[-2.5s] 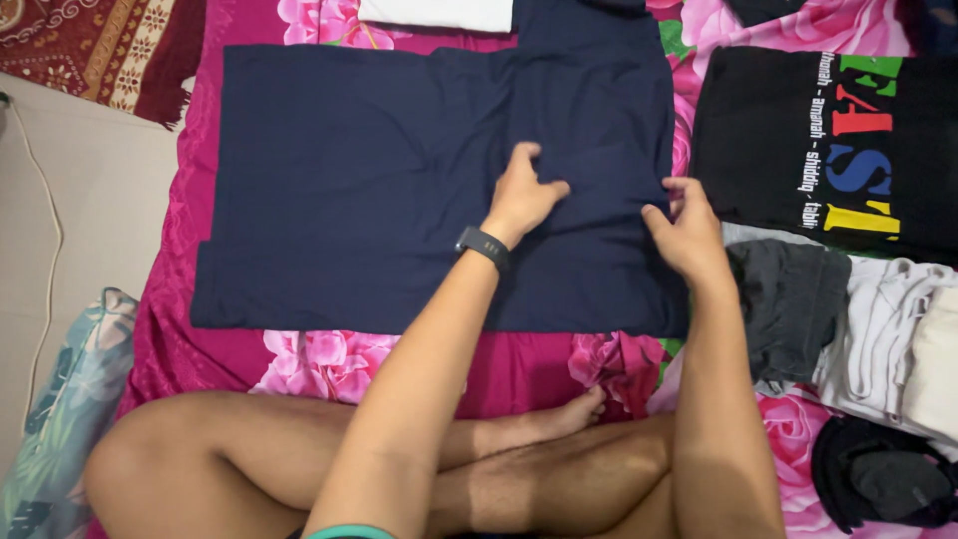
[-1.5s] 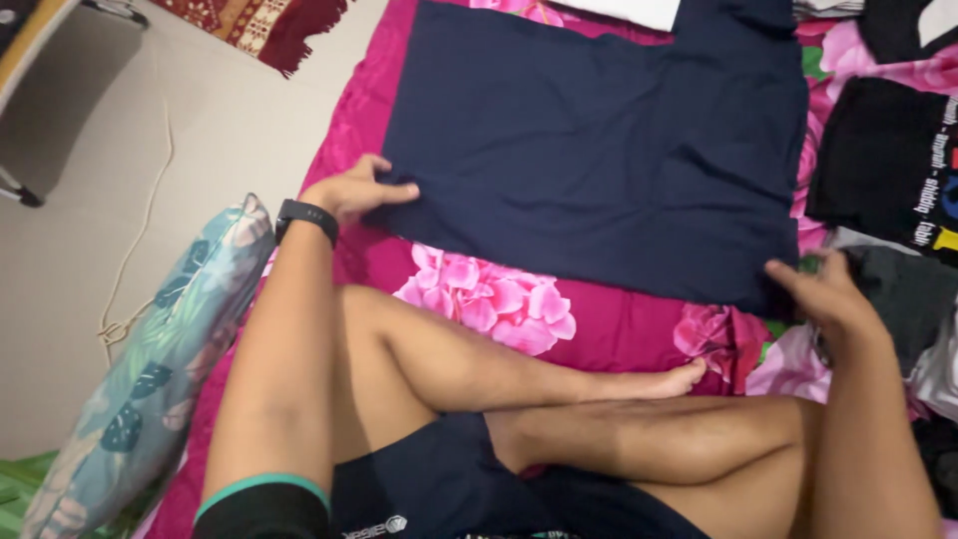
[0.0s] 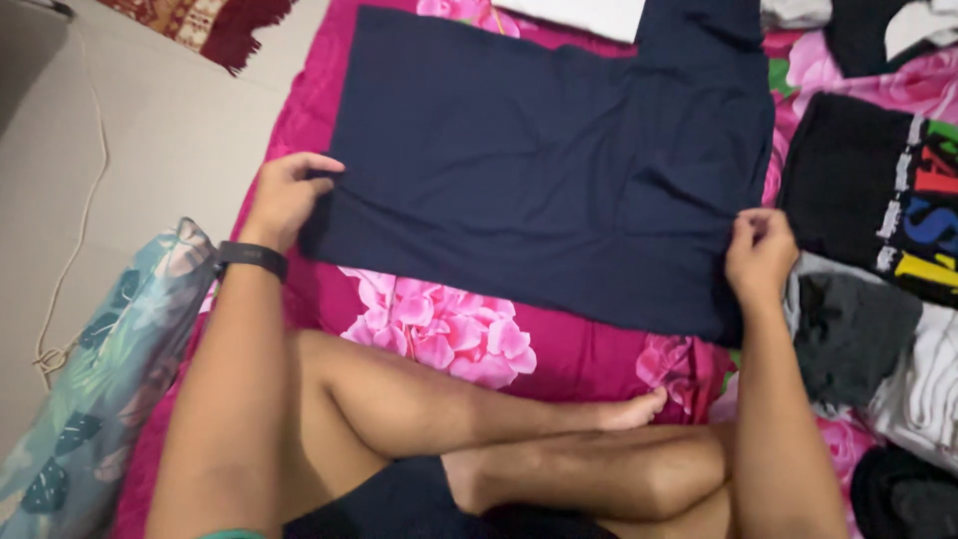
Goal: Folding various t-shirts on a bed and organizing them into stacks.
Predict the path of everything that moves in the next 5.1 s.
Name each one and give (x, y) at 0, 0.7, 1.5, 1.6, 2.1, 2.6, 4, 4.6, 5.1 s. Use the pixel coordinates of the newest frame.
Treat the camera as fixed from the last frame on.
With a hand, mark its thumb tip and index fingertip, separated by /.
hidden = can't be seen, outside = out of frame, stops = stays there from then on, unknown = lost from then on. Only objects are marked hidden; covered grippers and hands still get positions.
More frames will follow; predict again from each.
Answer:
left hand: (334, 192)/(344, 173) (349, 238)/(314, 187) (336, 227)/(314, 179) (343, 207)/(319, 163) (413, 181)/(419, 151) (642, 170)/(638, 150) (657, 194)/(662, 181) (629, 236)/(612, 211) (623, 248)/(616, 223)
right hand: (736, 223)/(744, 222) (752, 235)/(784, 231) (744, 260)/(783, 250) (734, 252)/(768, 233) (749, 198)/(775, 184) (740, 188)/(745, 194) (750, 212)/(754, 207) (726, 249)/(750, 233) (752, 237)/(768, 216)

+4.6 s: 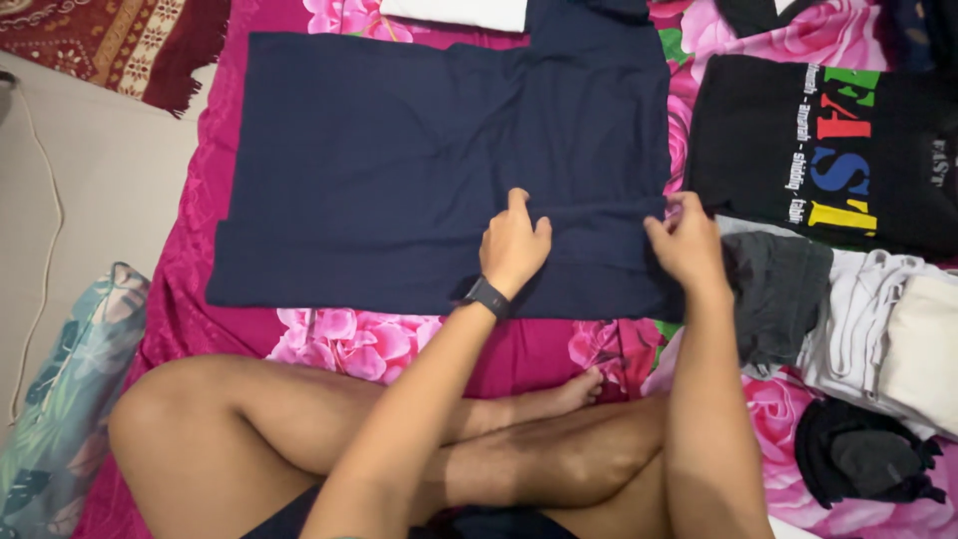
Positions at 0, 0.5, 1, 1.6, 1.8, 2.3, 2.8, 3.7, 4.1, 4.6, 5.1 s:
navy blue t-shirt: (457, 175) (453, 171) (457, 179) (432, 173) (427, 172) stops
left hand: (546, 219)/(527, 196) (544, 232)/(535, 207) (377, 252)/(391, 229) (263, 222)/(238, 205) (269, 255)/(220, 218) (230, 260)/(214, 241) (351, 248)/(323, 196) (373, 261)/(358, 204) stops
right hand: (651, 218)/(673, 199) (671, 203)/(686, 180) (591, 223)/(615, 189) (495, 268)/(508, 221) (495, 268)/(509, 223) (503, 275)/(517, 229) (503, 277)/(521, 228) (496, 284)/(522, 233) stops

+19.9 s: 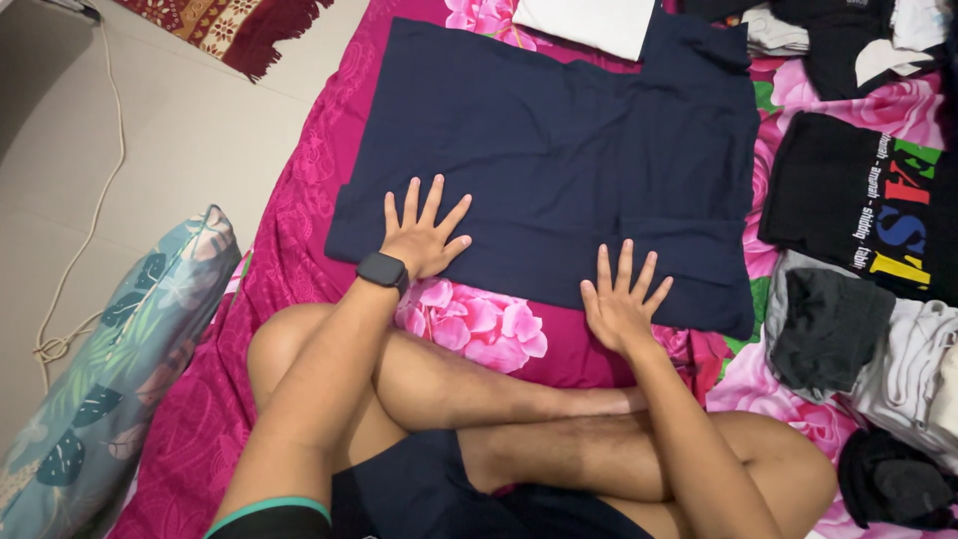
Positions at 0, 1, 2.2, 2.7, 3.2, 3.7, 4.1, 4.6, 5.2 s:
navy blue t-shirt: (554, 174) (554, 174) (580, 187) (577, 192) (570, 209) (561, 235) (565, 222) (553, 217) (554, 211)
left hand: (467, 240)/(467, 197) (485, 137)/(483, 99) (455, 58)/(444, 45) (406, 67)/(404, 57) (377, 158)/(385, 147) (376, 151)/(352, 142) (369, 140)/(352, 130) (451, 202)/(461, 170) (459, 206)/(460, 172)
right hand: (585, 283)/(604, 247) (645, 190)/(655, 159) unknown

